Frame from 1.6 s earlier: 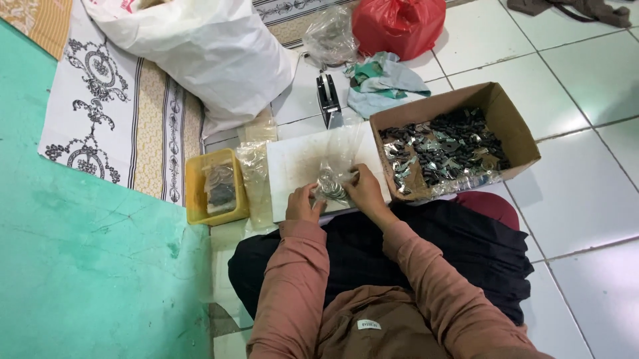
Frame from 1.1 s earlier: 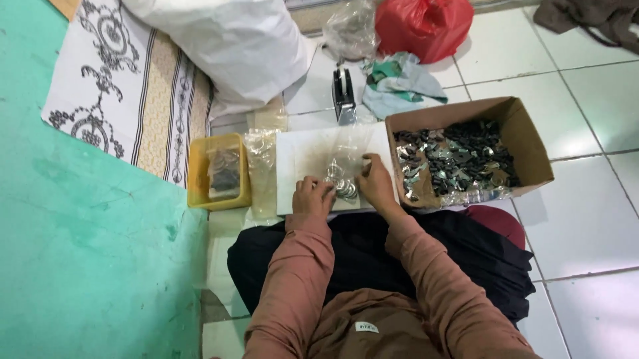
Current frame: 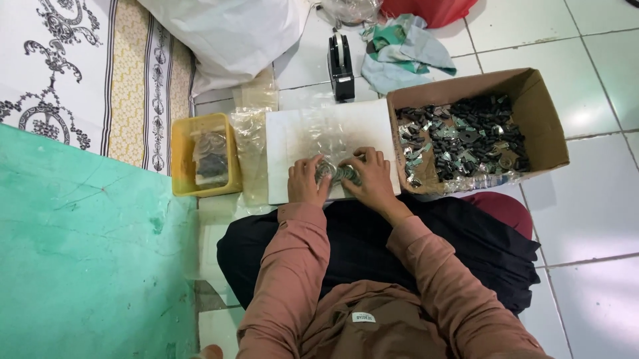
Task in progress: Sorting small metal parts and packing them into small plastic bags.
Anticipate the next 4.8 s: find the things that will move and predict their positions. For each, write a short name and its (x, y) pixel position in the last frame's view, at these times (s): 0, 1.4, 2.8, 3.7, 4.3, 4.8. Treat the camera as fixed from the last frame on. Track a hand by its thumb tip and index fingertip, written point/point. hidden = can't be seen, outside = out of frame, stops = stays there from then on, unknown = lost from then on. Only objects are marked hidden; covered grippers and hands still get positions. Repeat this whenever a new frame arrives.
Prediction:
small clear plastic bag of metal rings: (334, 168) (338, 165) (339, 161) (345, 152) (346, 160) (347, 158)
left hand: (329, 175)/(323, 157) (327, 168)/(323, 167) (327, 153)/(316, 143) (354, 169)/(349, 141) (355, 177)/(350, 152) (357, 179)/(355, 155)
right hand: (340, 182)/(344, 166) (347, 163)/(349, 161) (351, 134)/(356, 117) (356, 121)/(357, 110) (337, 132)/(332, 110) (344, 124)/(352, 97)

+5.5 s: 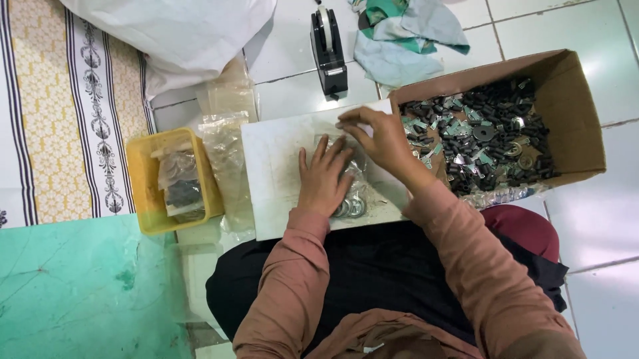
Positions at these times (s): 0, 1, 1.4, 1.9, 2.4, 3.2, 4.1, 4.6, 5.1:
small clear plastic bag of metal rings: (351, 185) (343, 188) (343, 192) (344, 194) (341, 188) (352, 200) stops
left hand: (353, 173)/(353, 150) (331, 161)/(329, 154) (327, 163)/(323, 149) (331, 169)/(320, 158) (324, 163)/(324, 159) (339, 198)/(337, 192) (336, 189)/(335, 189) (341, 183)/(340, 177) (339, 187)/(345, 189)
right hand: (346, 129)/(342, 121) (351, 159)/(351, 140) (353, 160)/(351, 154) (354, 174)/(357, 157) (351, 160)/(352, 154) (369, 198)/(368, 190) (362, 181)/(365, 176) (368, 185)/(367, 177) (372, 183)/(368, 182)

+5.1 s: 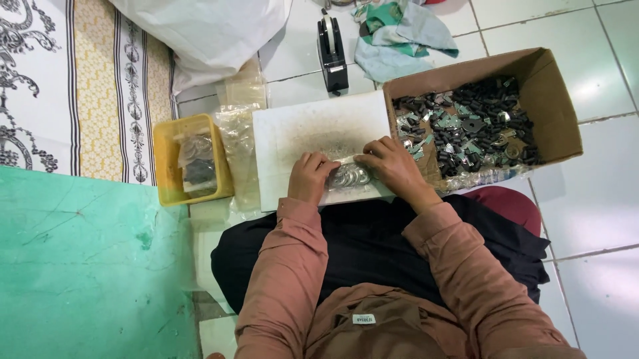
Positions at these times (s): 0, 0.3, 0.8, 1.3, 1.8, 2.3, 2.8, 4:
small clear plastic bag of metal rings: (347, 176) (348, 178) (346, 181) (349, 172) (351, 169) (349, 168) (349, 168) (353, 163)
left hand: (334, 162)/(338, 164) (335, 168)/(339, 170) (335, 171)/(335, 172) (340, 173)/(342, 161) (340, 173)/(343, 157) (339, 173)/(342, 157) (338, 174)/(343, 156) (339, 164)/(338, 149)
right hand: (364, 161)/(360, 160) (362, 168)/(362, 168) (356, 170)/(362, 165) (354, 157)/(356, 152) (359, 107)/(359, 98) (337, 73)/(343, 74) (336, 61)/(343, 67) (356, 135)/(357, 133)

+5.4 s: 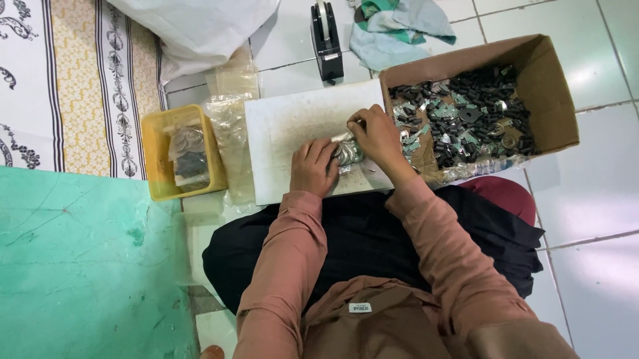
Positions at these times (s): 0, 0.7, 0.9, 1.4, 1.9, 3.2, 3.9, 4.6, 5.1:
small clear plastic bag of metal rings: (347, 153) (341, 161) (336, 169) (336, 192) (340, 193) (353, 187) (353, 193) (348, 197) (237, 201)
left hand: (338, 159)/(338, 142) (342, 162)/(336, 133) (337, 177)/(308, 149) (344, 196)/(325, 165) (338, 181)/(326, 162) (334, 180)/(331, 181) (341, 184)/(328, 170) (337, 177)/(335, 177) (242, 176)/(244, 176)
right hand: (351, 126)/(352, 124) (341, 165)/(342, 136) (341, 167)/(344, 136) (338, 181)/(349, 162) (351, 185)/(356, 169) (356, 186)/(359, 177) (358, 191)/(367, 180) (370, 179)/(368, 176) (274, 174)/(273, 167)

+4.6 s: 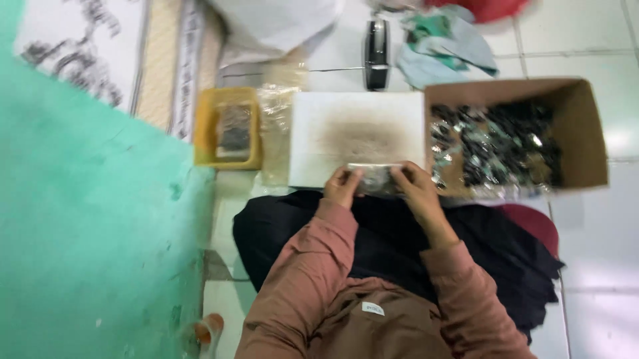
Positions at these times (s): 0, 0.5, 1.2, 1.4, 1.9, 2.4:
small clear plastic bag of metal rings: (372, 178) (274, 161) (210, 139) (217, 141) (228, 146) (241, 152)
left hand: (359, 168)/(357, 169) (274, 150)/(275, 152) (215, 140)/(219, 139) (221, 151)/(220, 143) (235, 147)/(234, 135) (389, 173)/(399, 154)
right hand: (393, 171)/(390, 169) (307, 149)/(306, 143) (242, 137)/(245, 135) (242, 134)/(245, 134) (281, 164)/(279, 159) (413, 165)/(414, 155)

